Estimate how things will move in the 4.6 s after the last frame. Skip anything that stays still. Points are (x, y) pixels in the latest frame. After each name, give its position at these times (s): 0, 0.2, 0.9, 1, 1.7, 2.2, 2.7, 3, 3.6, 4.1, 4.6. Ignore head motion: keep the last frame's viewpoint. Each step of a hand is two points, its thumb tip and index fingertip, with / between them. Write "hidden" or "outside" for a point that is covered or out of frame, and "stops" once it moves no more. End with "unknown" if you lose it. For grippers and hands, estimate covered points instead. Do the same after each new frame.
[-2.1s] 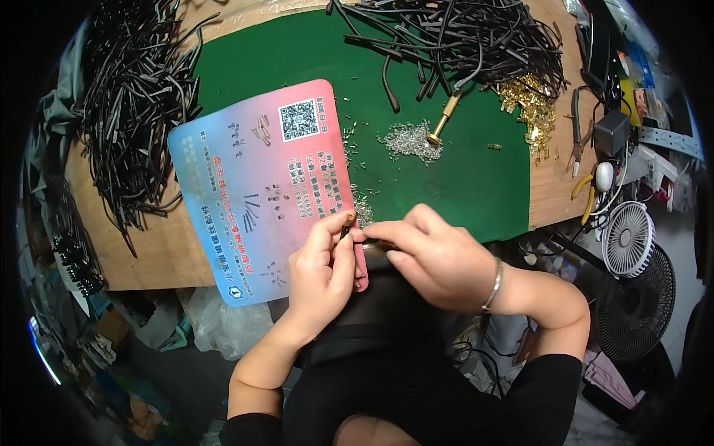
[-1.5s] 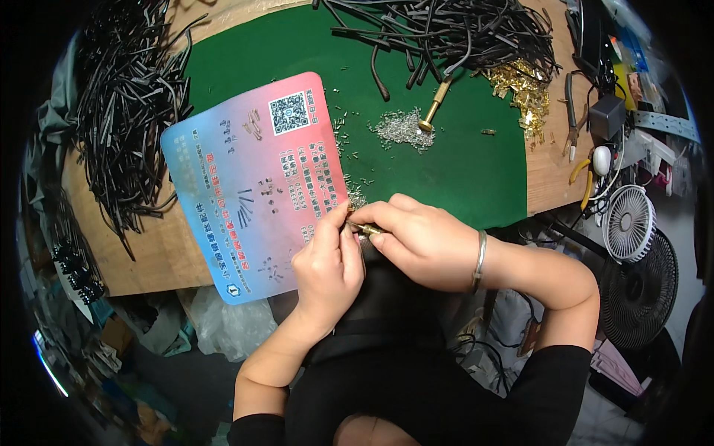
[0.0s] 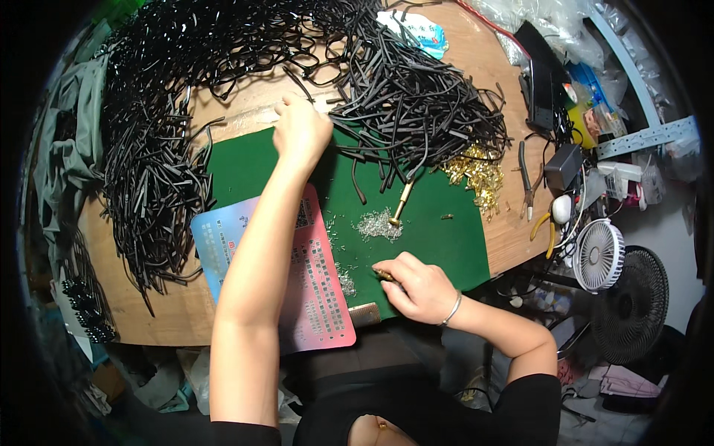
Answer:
green electric screwdriver with brass tip: (387, 275) (390, 280) (466, 211) (470, 227) (392, 298) (398, 302) (388, 295) (385, 306) (411, 263) (403, 262) (360, 307)
black eyeglass temple arm: hidden hidden (305, 311) (310, 313) (341, 329) (336, 327) (342, 334) (345, 342) (330, 309) (323, 302) (323, 309)
black eyeglass temple arm: (301, 89) (309, 88) (316, 374) (330, 352) (360, 322) (359, 322) (366, 327) (371, 332) (341, 301) (333, 319) (330, 299)
small gold hinge piece: (446, 216) (446, 216) (442, 214) (441, 233) (361, 315) (361, 316) (370, 320) (377, 327) (345, 292) (331, 292) (335, 289)
left hand: (311, 111)/(290, 105) (317, 104)/(298, 97) (318, 304)/(323, 285) (332, 311)/(336, 293) (357, 323)/(368, 309) (354, 325)/(367, 313) (363, 332)/(369, 313) (365, 337)/(367, 310) (336, 306)/(342, 285) (325, 307)/(330, 287) (331, 301)/(333, 282)
right hand: (386, 287)/(381, 271) (385, 288)/(383, 272) (448, 217)/(455, 216) (444, 235)/(450, 236) (367, 304)/(367, 296) (374, 310)/(376, 304) (368, 311)/(369, 309) (372, 313)/(365, 321) (396, 276)/(386, 251) (395, 276)/(379, 250) (368, 312)/(350, 297)

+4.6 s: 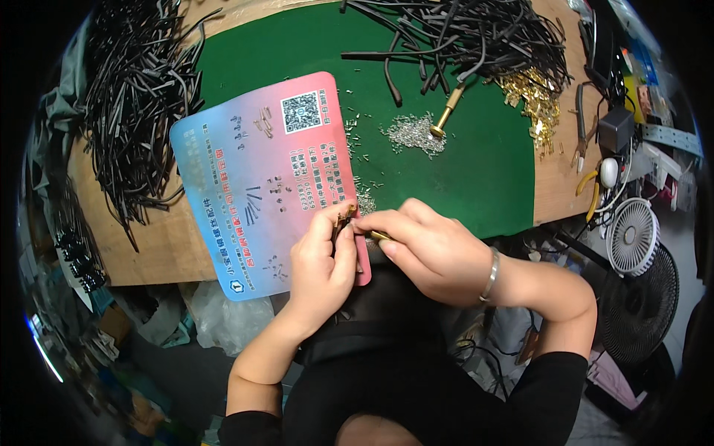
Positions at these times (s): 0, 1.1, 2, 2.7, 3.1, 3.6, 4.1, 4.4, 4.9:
green electric screwdriver with brass tip: (383, 237) (382, 242) (361, 30) (450, 44) outside (385, 91) (396, 221) (414, 220) (419, 179)
black eyeglass temple arm: (334, 236) (341, 226) (284, 314) (268, 212) (280, 233) (212, 208) (246, 225) (291, 271) (283, 262)
black eyeglass temple arm: (344, 224) (348, 218) (372, 209) (311, 249) (319, 261) (276, 265) (315, 264) (321, 258) (316, 269)
black eyeglass front frame: hidden hidden outside (416, 30) outside (344, 271) (339, 264) (333, 274) (329, 272)
left hand: (345, 226)/(348, 202) (345, 224)/(350, 198) (279, 285)/(305, 197) (315, 202)/(320, 202) (311, 203)/(309, 196) (287, 199)/(285, 193) (309, 210)/(308, 205) (315, 217)/(317, 209) (313, 221)/(319, 210)
right hand: (391, 246)/(370, 223) (373, 230)/(356, 214) outside (453, 49)/(440, 31) (396, 15)/(393, 10) (389, 289)/(381, 285) (398, 238)/(381, 214) (401, 229)/(393, 198) (405, 193)/(385, 163)

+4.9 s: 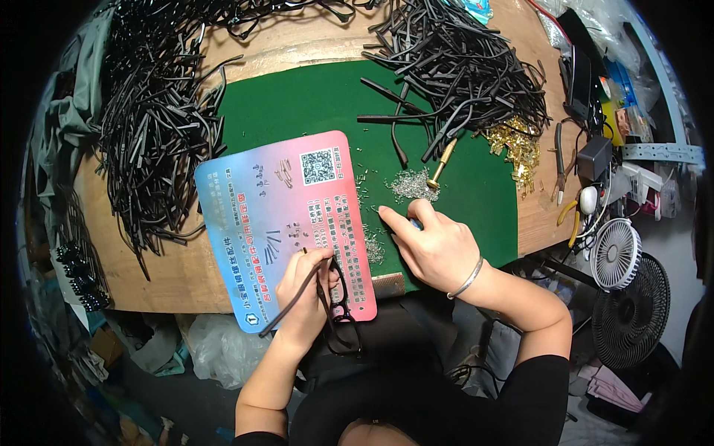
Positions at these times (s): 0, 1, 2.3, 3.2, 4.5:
green electric screwdriver with brass tip: (415, 223) (413, 219) (402, 224) (384, 254) hidden
black eyeglass temple arm: (296, 297) (296, 298) (309, 301) (281, 264) (284, 191)
black eyeglass temple arm: (326, 303) (328, 310) (334, 313) (325, 311) (264, 288)
black eyeglass front frame: (338, 306) (342, 311) (344, 311) (343, 311) (326, 249)
left hand: (322, 260)/(328, 251) (332, 261)/(339, 254) (337, 261)/(343, 254) (334, 261)/(339, 250) (302, 255)/(306, 242)
right hand: (403, 236)/(386, 210) (401, 234)/(383, 207) (397, 234)/(373, 209) (384, 273)/(361, 252) (408, 247)/(396, 219)

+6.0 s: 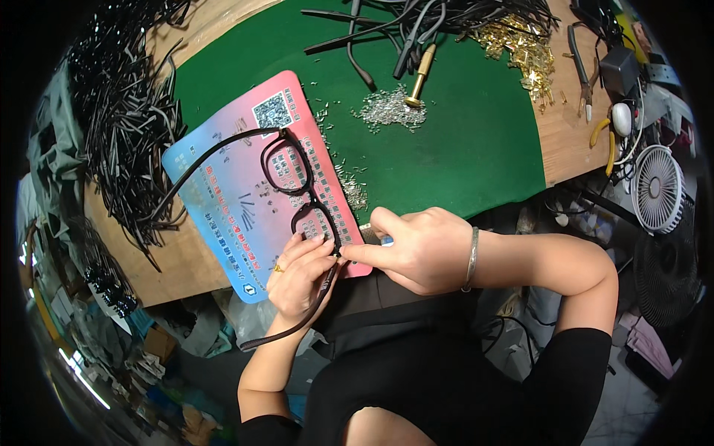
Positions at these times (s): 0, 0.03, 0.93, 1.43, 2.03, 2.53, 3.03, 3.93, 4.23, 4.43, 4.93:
green electric screwdriver with brass tip: (386, 240) (385, 239) (380, 235) (384, 207) (407, 196) (399, 195) (495, 47) (544, 81) (444, 164) (430, 178) (445, 204)
black eyeglass temple arm: (205, 155) (205, 156) (240, 155) (201, 202) stops
black eyeglass temple arm: (305, 320) (305, 320) (336, 308) (172, 254) (170, 261) hidden hidden hidden hidden hidden hidden
black eyeglass front frame: (306, 197) (306, 197) (311, 197) (200, 284) (210, 279) stops
black eyeglass temple arm: hidden hidden hidden hidden (124, 153) (137, 210) (221, 204) (372, 200) (393, 194) (379, 207) (396, 211)
small gold hinge piece: hidden hidden hidden hidden hidden hidden hidden (532, 51) (394, 171) (379, 184) (402, 205)
left hand: (339, 258)/(330, 259) (339, 258)/(330, 259) (349, 256)/(339, 262) (249, 268)/(235, 254) (127, 156)/(120, 147) (140, 208)/(130, 201) (257, 199)/(241, 163) (370, 205)/(384, 175) (397, 201)/(409, 169) (383, 212)/(397, 178) (389, 222)/(396, 190)
right hand: (386, 263)/(352, 250) (387, 262)/(352, 250) (387, 252)/(355, 234) (390, 221)/(373, 195) (401, 208)/(390, 187) (392, 210)/(383, 185) (491, 55)/(502, 54) (512, 79)/(523, 82) (390, 170)/(399, 164) (376, 178)/(385, 173) (376, 221)/(373, 203)

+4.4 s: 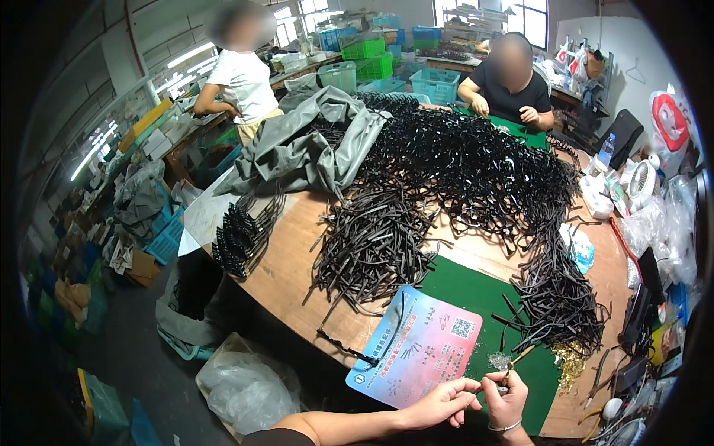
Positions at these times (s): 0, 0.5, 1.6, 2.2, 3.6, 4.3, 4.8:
green electric screwdriver with brass tip: (503, 389) (504, 399) (483, 401) (504, 394) (458, 410) (454, 398) (466, 408)
black eyeglass temple arm: (469, 394) (468, 403) (437, 396) (445, 390) (442, 386) (440, 387) (452, 382)
small gold hinge piece: (483, 381) (480, 397) (441, 393) (452, 386) (450, 381) (449, 380) (458, 378)
left hand: (473, 394)/(482, 388) (465, 403)/(473, 396) (434, 396)/(445, 386) (440, 392)/(453, 382) (442, 388)/(450, 377) (441, 387)/(450, 377) (450, 384)/(459, 371)
right hand: (485, 378)/(489, 379) (475, 392)/(476, 386) (467, 408)/(491, 381) (490, 399)/(497, 380) (455, 397)/(443, 393) (450, 393)/(446, 385) (451, 419)/(456, 397)

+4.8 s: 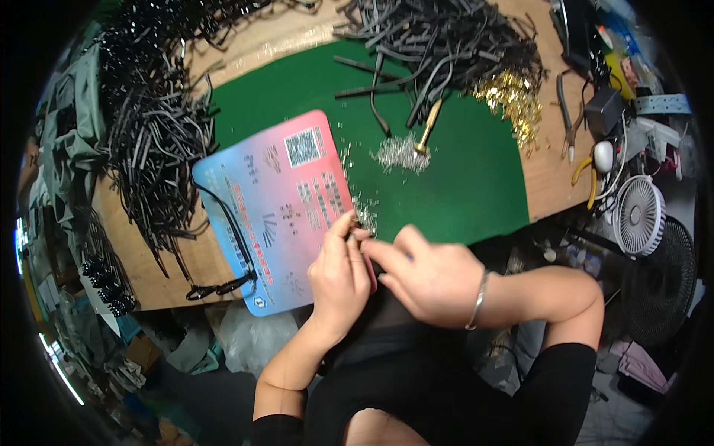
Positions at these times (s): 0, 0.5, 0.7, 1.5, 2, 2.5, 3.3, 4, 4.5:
green electric screwdriver with brass tip: (398, 255) (415, 220) (431, 218) (501, 116) (493, 126) (427, 240) (411, 233) (443, 199) (435, 200)
black eyeglass temple arm: (350, 232) (286, 146) (290, 159) (312, 223) (330, 272) (357, 291) (354, 293) (343, 264) (327, 257)
black eyeglass temple arm: (364, 90) (365, 98) (367, 104) (372, 264) (347, 304) (386, 271) (386, 272) (357, 237) (339, 243)
small gold hinge piece: (355, 220) hidden hidden hidden hidden (359, 285) (356, 289) hidden hidden
small gold hinge piece: hidden hidden hidden hidden (468, 119) (392, 263) (395, 265) (361, 230) (343, 235)
left hand: (351, 235)/(348, 211) (357, 101)/(342, 89) (366, 113)/(352, 103) (373, 258)/(377, 247) (358, 252)/(372, 236) (388, 278)/(399, 258) (386, 280)/(397, 260) (351, 247)/(355, 226) (340, 248)/(348, 230)
right hand: (389, 283)/(373, 249) (411, 232)/(405, 207) (422, 226)/(417, 206) (483, 125)/(486, 120) (473, 124)/(483, 122) (401, 258)/(404, 247) (385, 256)/(383, 247) (430, 214)/(418, 186) (429, 214)/(409, 182)

